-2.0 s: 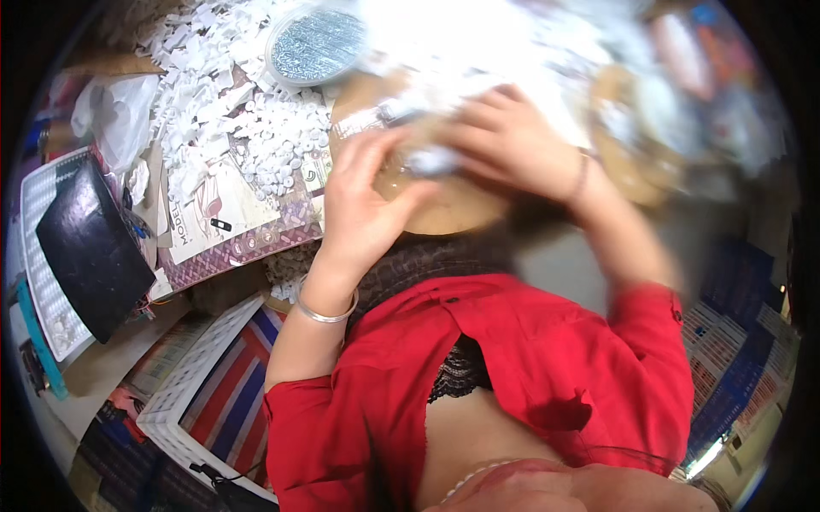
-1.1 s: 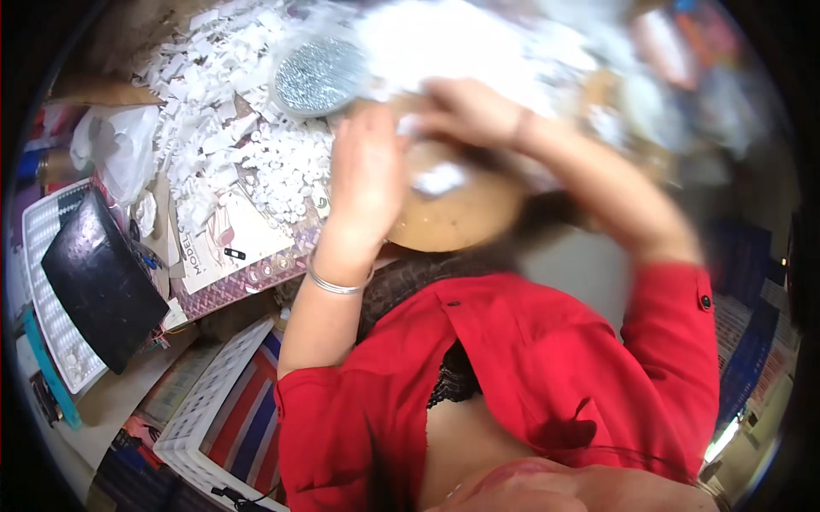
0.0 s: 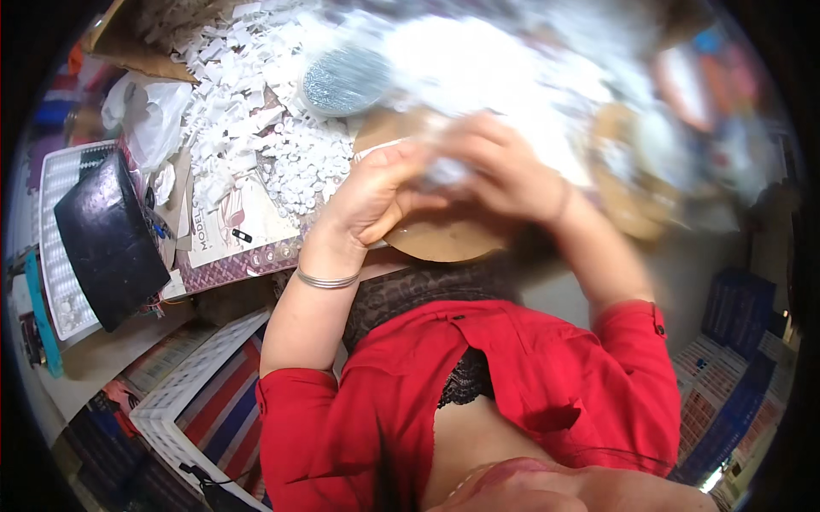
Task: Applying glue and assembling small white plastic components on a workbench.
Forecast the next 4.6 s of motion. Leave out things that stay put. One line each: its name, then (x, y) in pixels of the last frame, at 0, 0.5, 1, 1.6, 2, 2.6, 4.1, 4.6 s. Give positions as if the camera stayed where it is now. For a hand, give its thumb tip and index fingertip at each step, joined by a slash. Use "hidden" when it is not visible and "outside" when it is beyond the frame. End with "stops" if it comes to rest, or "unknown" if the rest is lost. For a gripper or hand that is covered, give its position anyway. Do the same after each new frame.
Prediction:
orange electric screwdriver: hidden hidden hidden hidden hidden hidden (519, 68) outside
small white plastic gearbox: (445, 169) (404, 77) hidden hidden hidden hidden hidden hidden
small white plastic gearbox: (443, 194) (443, 194) (443, 194) (444, 193) (442, 194) (430, 164) (427, 170) (353, 79)
left hand: (422, 149)/(445, 144) (357, 104)/(351, 93) (374, 127)/(374, 121) (428, 193)/(427, 174) (432, 208)/(433, 188) (437, 188)/(416, 139) (435, 188)/(415, 152) (249, 172)/(245, 171)
right hand: (453, 181)/(434, 150) (389, 83)/(391, 76) (355, 70)/(357, 65) (469, 176)/(471, 172) (465, 200)/(468, 195) outside (442, 121)/(457, 33) (335, 66)/(319, 52)

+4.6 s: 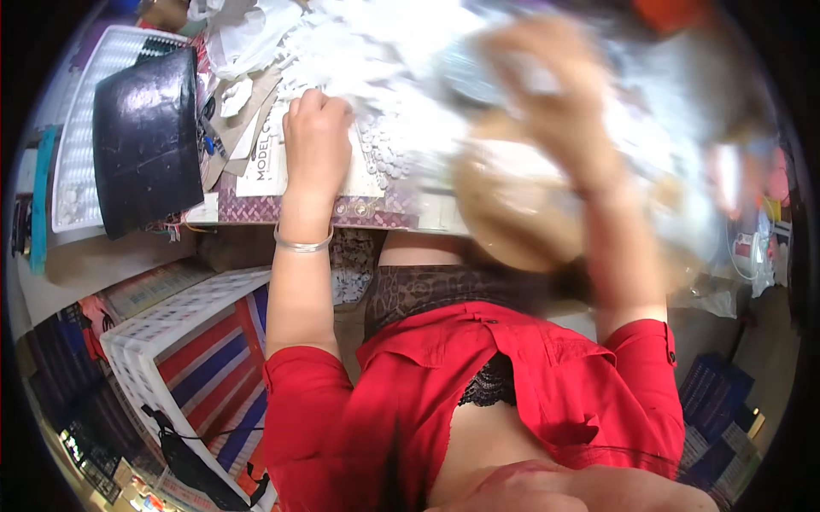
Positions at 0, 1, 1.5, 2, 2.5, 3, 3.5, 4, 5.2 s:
small white plastic housing: hidden hidden (536, 154) (533, 156) (538, 153) (516, 158) (516, 158) (516, 158) (531, 164)
left hand: (346, 113)/(343, 110) (517, 167)/(516, 157) (520, 164)/(525, 152) (521, 167)/(525, 156) (523, 170)/(525, 153) (531, 223)/(532, 211) (522, 206)/(532, 187) (522, 178)/(524, 157) (526, 170)/(531, 152)
right hand: (526, 57)/(515, 37) (552, 141)/(555, 138) (556, 164)/(550, 166) (550, 151)/(547, 166) (550, 150)/(559, 152) (557, 145)/(562, 141) (549, 194)/(554, 186) (634, 179)/(638, 182) (553, 163)/(559, 158)

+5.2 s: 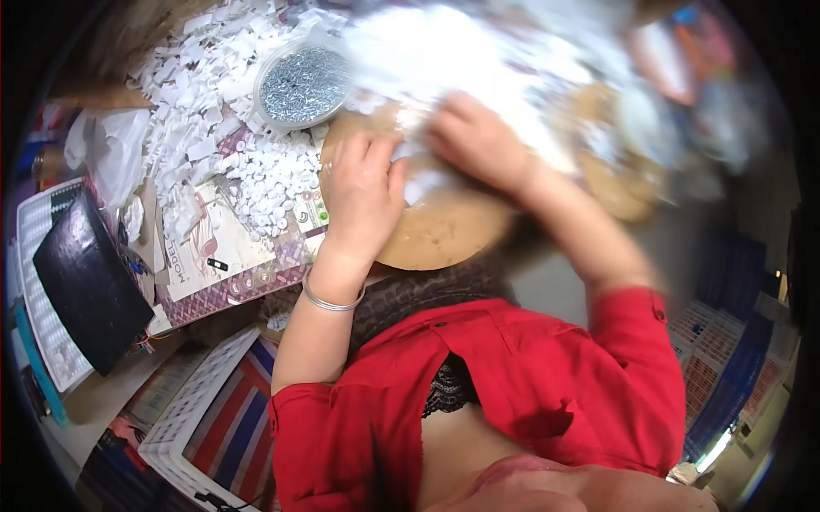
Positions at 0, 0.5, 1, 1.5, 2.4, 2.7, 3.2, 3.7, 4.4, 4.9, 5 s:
left hand: (403, 160)/(398, 139) (405, 166)/(395, 143) (415, 198)/(408, 180) (415, 196)/(413, 178) (329, 191)/(328, 177) (322, 195)/(325, 176) (389, 184)/(400, 151) (392, 188)/(398, 150) (425, 190)/(414, 169) (422, 200)/(415, 181) (421, 198)/(413, 178)
right hand: (429, 138)/(431, 130) (446, 150)/(433, 139) (455, 184)/(446, 181) (457, 185)/(439, 178) (394, 151)/(395, 141) (342, 139)/(344, 136) (423, 140)/(421, 130) (431, 149)/(427, 136) (447, 180)/(437, 172) (443, 185)/(436, 170) (447, 158)/(440, 144)

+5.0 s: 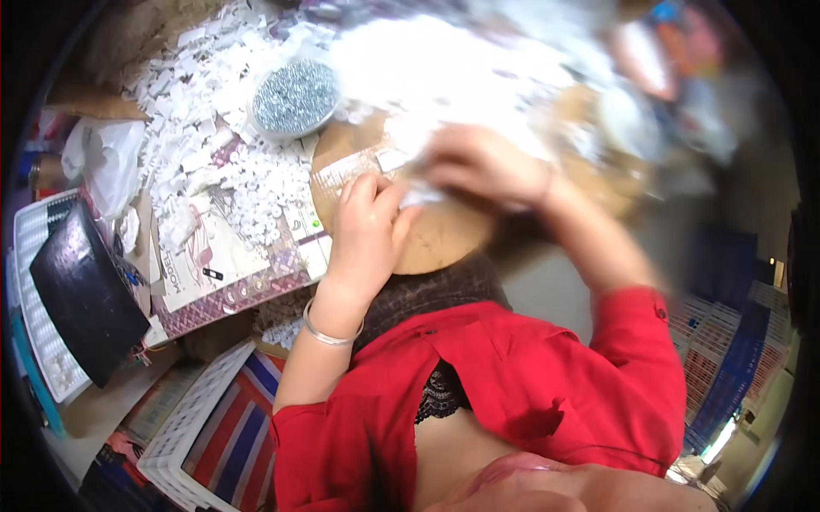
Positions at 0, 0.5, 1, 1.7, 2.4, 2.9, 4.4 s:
small white plastic housing: (392, 159) (391, 160) (391, 158) (404, 153) (404, 158) (410, 164) (410, 164)
left hand: (411, 204)/(403, 185) (387, 173)/(378, 137) (388, 172)/(376, 134) (387, 177)/(385, 167) (383, 171)/(387, 158) (386, 160)/(384, 133) (380, 183)/(402, 148)
right hand: (436, 165)/(429, 151) (455, 40)/(460, 33) (448, 31)/(451, 24) (417, 201)/(427, 177) (429, 178)/(424, 152) (410, 129)/(402, 111) (437, 123)/(436, 101)

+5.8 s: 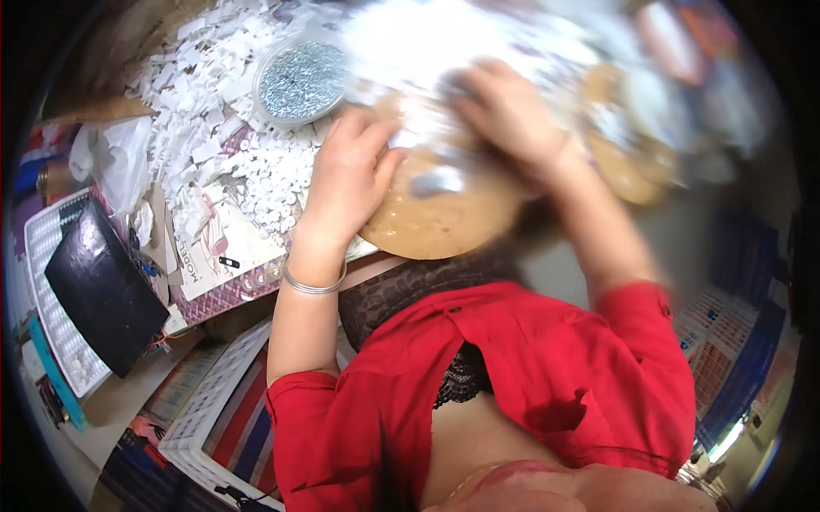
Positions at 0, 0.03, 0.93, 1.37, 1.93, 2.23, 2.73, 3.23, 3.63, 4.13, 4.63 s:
thin blue glue brush: hidden hidden hidden hidden (673, 142) (698, 176) (587, 117) (536, 126) (522, 158) (599, 146) hidden
small white plastic housing: (436, 182) (436, 182) (436, 182) (436, 182) (436, 182) (436, 182) (436, 182) (436, 182) (436, 186) (430, 182) (415, 186)
left hand: (398, 151)/(392, 126) (399, 151)/(393, 126) (402, 149)/(396, 127) (401, 151)/(393, 127) (379, 155)/(391, 141) (385, 158)/(387, 146) (398, 154)/(393, 145) (404, 172)/(406, 157) (415, 196)/(420, 183) (410, 198)/(414, 185) (387, 152)/(383, 133)
right hand: (457, 97)/(454, 81) (459, 96)/(455, 79) (441, 150)/(431, 143) (443, 117)/(446, 100) (618, 142)/(643, 143) (701, 178)/(702, 174) (610, 119)/(601, 109) (567, 124)/(557, 111) (561, 154)/(550, 142) (628, 150)/(627, 139) (569, 65)/(565, 49)

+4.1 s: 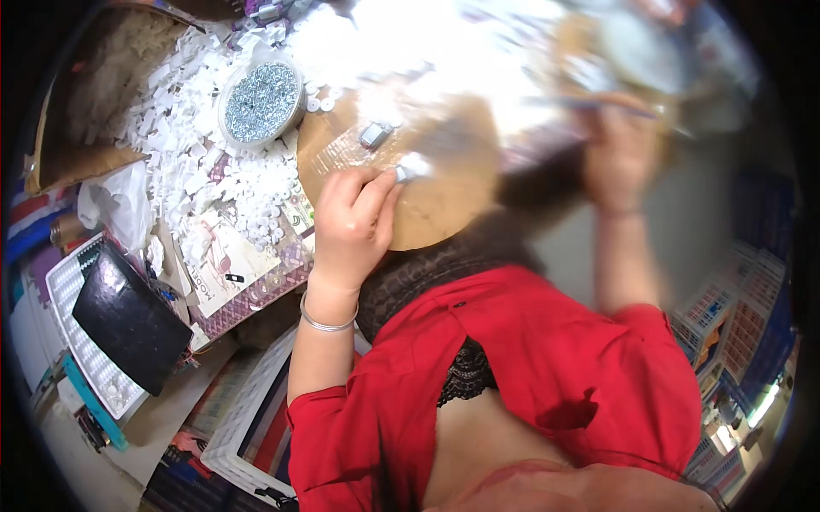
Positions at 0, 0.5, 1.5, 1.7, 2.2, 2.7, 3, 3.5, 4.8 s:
small white plastic housing: (409, 170) (396, 177) (408, 180) (397, 174) (397, 174) (397, 174) (404, 161) (418, 163) (426, 160)
small white plastic housing: (374, 134) (363, 137) (369, 134) (363, 133) (373, 130) (350, 136) stops
left hand: (392, 189)/(391, 176) (363, 149)/(355, 131) (386, 188)/(385, 166) (370, 154)/(349, 125) (372, 148)/(365, 130) (358, 120)/(343, 100) (378, 167)/(381, 151) (404, 188)/(401, 166) (407, 181)/(405, 163)
right hand: (616, 103)/(612, 91) (534, 24)/(525, 8) (418, 175)/(398, 146) (391, 137)/(374, 111) (402, 124)/(394, 114) (432, 19)/(418, 9) (416, 173)/(400, 149) (447, 130)/(437, 111) (439, 166)/(454, 141)

